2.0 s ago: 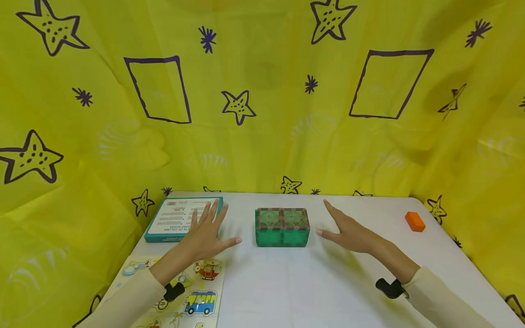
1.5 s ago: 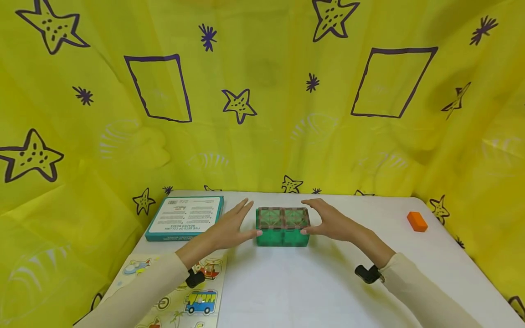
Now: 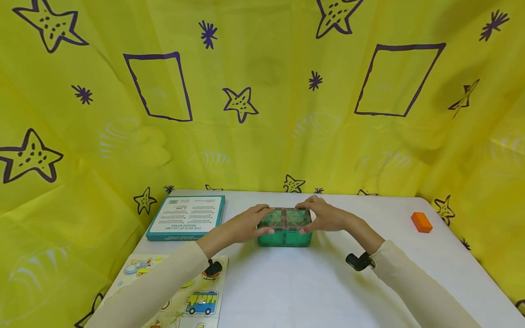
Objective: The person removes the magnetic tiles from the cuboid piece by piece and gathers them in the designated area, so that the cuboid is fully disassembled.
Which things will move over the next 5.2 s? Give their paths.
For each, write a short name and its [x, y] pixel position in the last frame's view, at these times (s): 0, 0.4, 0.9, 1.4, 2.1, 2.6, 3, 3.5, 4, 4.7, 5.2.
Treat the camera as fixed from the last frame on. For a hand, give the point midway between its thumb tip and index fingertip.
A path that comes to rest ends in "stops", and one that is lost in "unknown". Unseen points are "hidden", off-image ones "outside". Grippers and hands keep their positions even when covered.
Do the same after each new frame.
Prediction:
pink square magnetic tile: [298, 218] [298, 217] [300, 213] [323, 200] [359, 206] [371, 208] [374, 209] [374, 210] [375, 211] stops
right hand: [301, 220] [300, 220] [304, 215] [326, 203] [366, 210] [380, 210] [380, 215] [379, 215] [383, 216] [351, 211] [312, 215]

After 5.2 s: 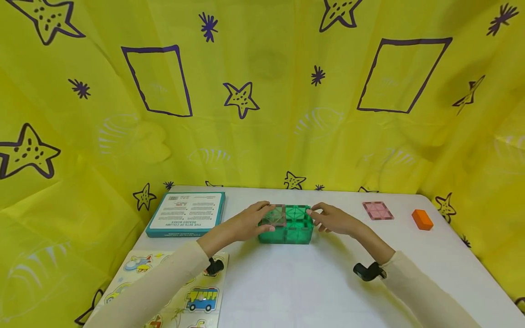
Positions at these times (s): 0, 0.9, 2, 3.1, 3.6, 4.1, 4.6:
green square magnetic tile: [312, 223] [317, 224] [321, 230] [343, 219] [351, 209] stops
right hand: [313, 213] [320, 217] [323, 234] [347, 223] [356, 212] stops

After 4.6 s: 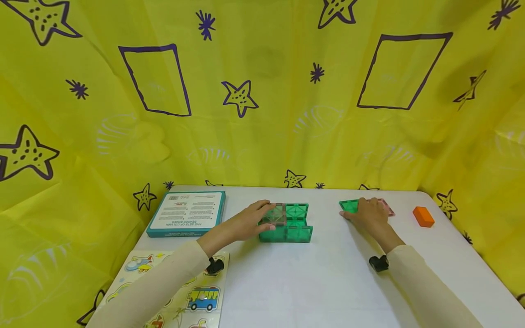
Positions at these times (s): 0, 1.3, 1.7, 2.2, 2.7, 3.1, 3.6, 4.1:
green square magnetic tile: [299, 234] [298, 235] [298, 237] [298, 238] [300, 238] [324, 218] [331, 206] [327, 210]
right hand: [357, 210] [304, 229] [303, 235] [302, 237] [305, 235] [330, 212] [340, 199] [336, 205]

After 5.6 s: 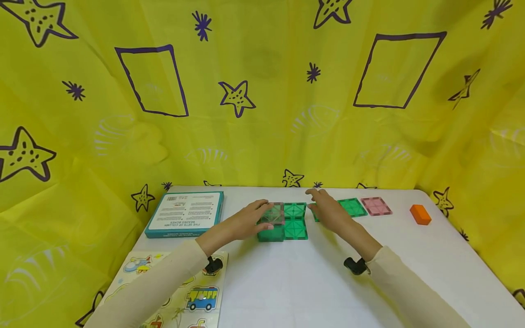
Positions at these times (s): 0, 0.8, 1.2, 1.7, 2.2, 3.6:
green square magnetic tile: [294, 210] [294, 211] [295, 211] [294, 211] [295, 210] [372, 196]
right hand: [311, 201] [301, 207] [300, 209] [300, 208] [301, 207] [385, 191]

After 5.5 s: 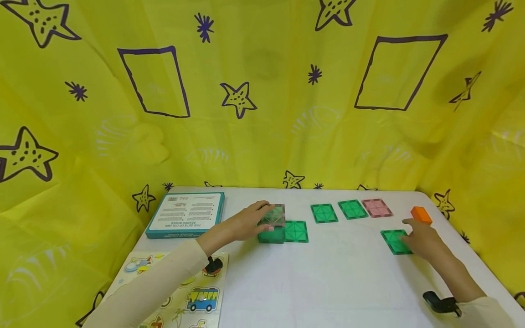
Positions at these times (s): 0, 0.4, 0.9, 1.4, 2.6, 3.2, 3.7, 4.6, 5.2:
green square magnetic tile: [296, 231] [296, 231] [296, 231] [296, 231] [320, 233] [361, 238] stops
right hand: [408, 231] [347, 223] [301, 229] [297, 230] [322, 231] [363, 238] [367, 241] [347, 224] [291, 206]

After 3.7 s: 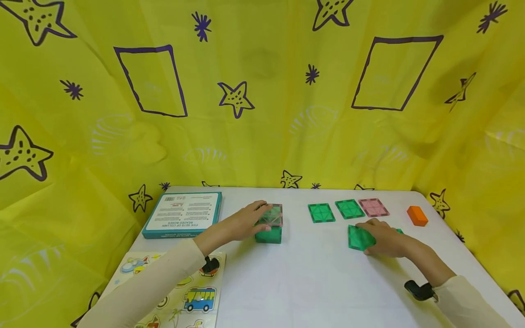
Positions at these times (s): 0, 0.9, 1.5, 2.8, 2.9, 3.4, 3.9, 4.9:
pink square magnetic tile: [272, 215] [272, 215] [272, 215] [272, 216] [272, 216] [273, 217] [286, 215] [331, 236]
right hand: [364, 240] [344, 224] [288, 206] [280, 211] [280, 211] [283, 212] [295, 209] [342, 229]

